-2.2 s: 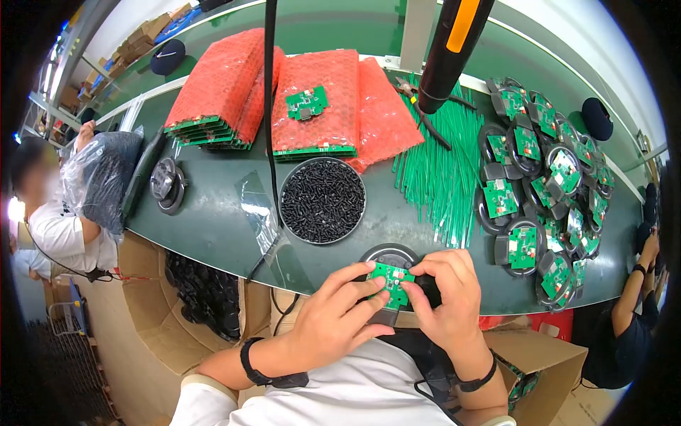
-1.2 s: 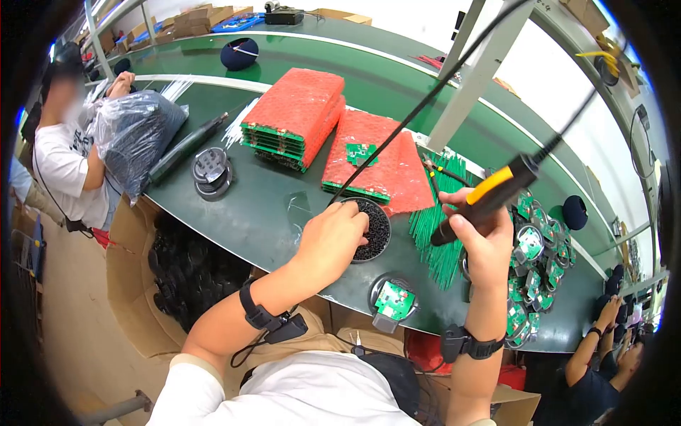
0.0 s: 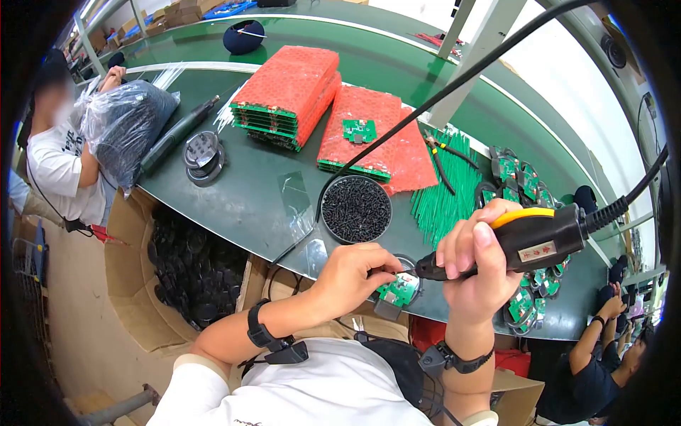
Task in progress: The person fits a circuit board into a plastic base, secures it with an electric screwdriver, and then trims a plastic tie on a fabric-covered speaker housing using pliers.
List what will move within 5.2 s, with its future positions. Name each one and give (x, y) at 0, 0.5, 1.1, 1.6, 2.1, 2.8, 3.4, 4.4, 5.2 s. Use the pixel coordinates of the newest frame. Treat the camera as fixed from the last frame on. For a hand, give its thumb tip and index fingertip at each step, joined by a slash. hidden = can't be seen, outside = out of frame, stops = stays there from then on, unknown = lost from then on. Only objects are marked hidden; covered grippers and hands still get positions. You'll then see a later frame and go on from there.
green circuit board: (400, 289) (400, 289) (400, 289) (400, 286) (400, 286) (400, 284) (402, 283) (572, 300) (572, 300)
round black plastic base: (398, 288) (398, 288) (398, 288) (398, 283) (399, 284) (399, 282) (400, 285) (572, 302) (572, 302)
black and orange electric screwdriver: (511, 242) (504, 241) (496, 249) (483, 250) (469, 247) (489, 229) (526, 157) (526, 157) (510, 136)
left hand: (393, 277)/(397, 267) (392, 278)/(397, 267) (390, 290)/(392, 264) (387, 324)/(389, 290) (386, 322)/(389, 290) (386, 324)/(389, 292) (377, 312)/(393, 293) (380, 296)/(389, 287) (412, 182)/(408, 173)
right hand: (478, 225)/(486, 210) (472, 223)/(481, 207) (461, 233)/(475, 218) (441, 235)/(459, 221) (434, 230)/(445, 227) (446, 215)/(460, 193) (420, 301)/(429, 283) (568, 309)/(572, 312) (479, 149)/(487, 142)

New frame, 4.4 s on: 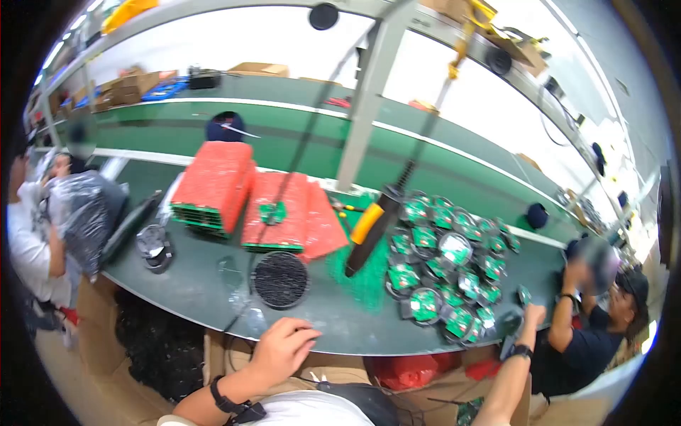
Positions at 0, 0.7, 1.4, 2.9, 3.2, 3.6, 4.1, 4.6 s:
black and orange electric screwdriver: (371, 229) (382, 192) (358, 193) (376, 216) stops
black and yellow pliers: (345, 211) (345, 211) hidden (352, 206) (383, 167) (407, 143) (338, 141) (324, 133)
navy fabric-covered speaker housing: (225, 129) (225, 129) (225, 129) (225, 129) (225, 129) (269, 133) (284, 138) (286, 148)
white plastic tie: (240, 131) (240, 131) (240, 131) (240, 131) (240, 131) (294, 135) (312, 136) (314, 129)
red bubble wrap sheet: (322, 226) (327, 221) (315, 208) (319, 223) stops
left hand: (312, 343)/(316, 334) (322, 247)/(318, 240) (314, 238)/(314, 230) (298, 302)/(284, 299) (216, 218)/(203, 212) (265, 133)/(270, 124) (284, 145)/(286, 133) (298, 139)/(293, 137)
right hand: (525, 303)/(532, 304) (365, 208)/(373, 199) (336, 207)/(345, 192) (353, 220)/(364, 217) (408, 172)/(402, 180) (416, 148)/(409, 152) (331, 156)/(331, 153) (305, 135)/(313, 133)

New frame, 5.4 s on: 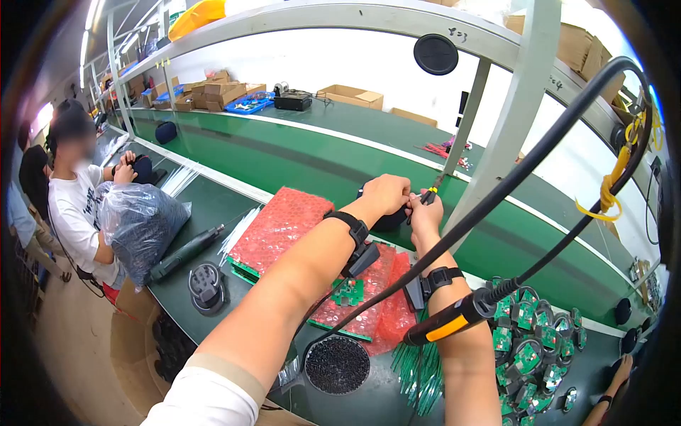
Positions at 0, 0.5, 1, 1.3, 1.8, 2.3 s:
black and yellow pliers: (432, 191) (402, 206) (400, 203) (401, 202) (405, 199) (407, 235)
white plastic tie: (409, 173) (407, 161) (408, 159) (411, 162) (415, 150) (403, 158)
left hand: (405, 196)/(402, 195) (388, 178)/(388, 180) (390, 181)/(389, 179) (393, 182)/(392, 180) (398, 173)/(397, 170) (385, 176)/(384, 178)
right hand: (412, 195)/(420, 191) (399, 220)/(408, 209) (404, 218)/(409, 211) (409, 212)/(411, 210) (408, 209)/(411, 210) (405, 244)/(408, 244)

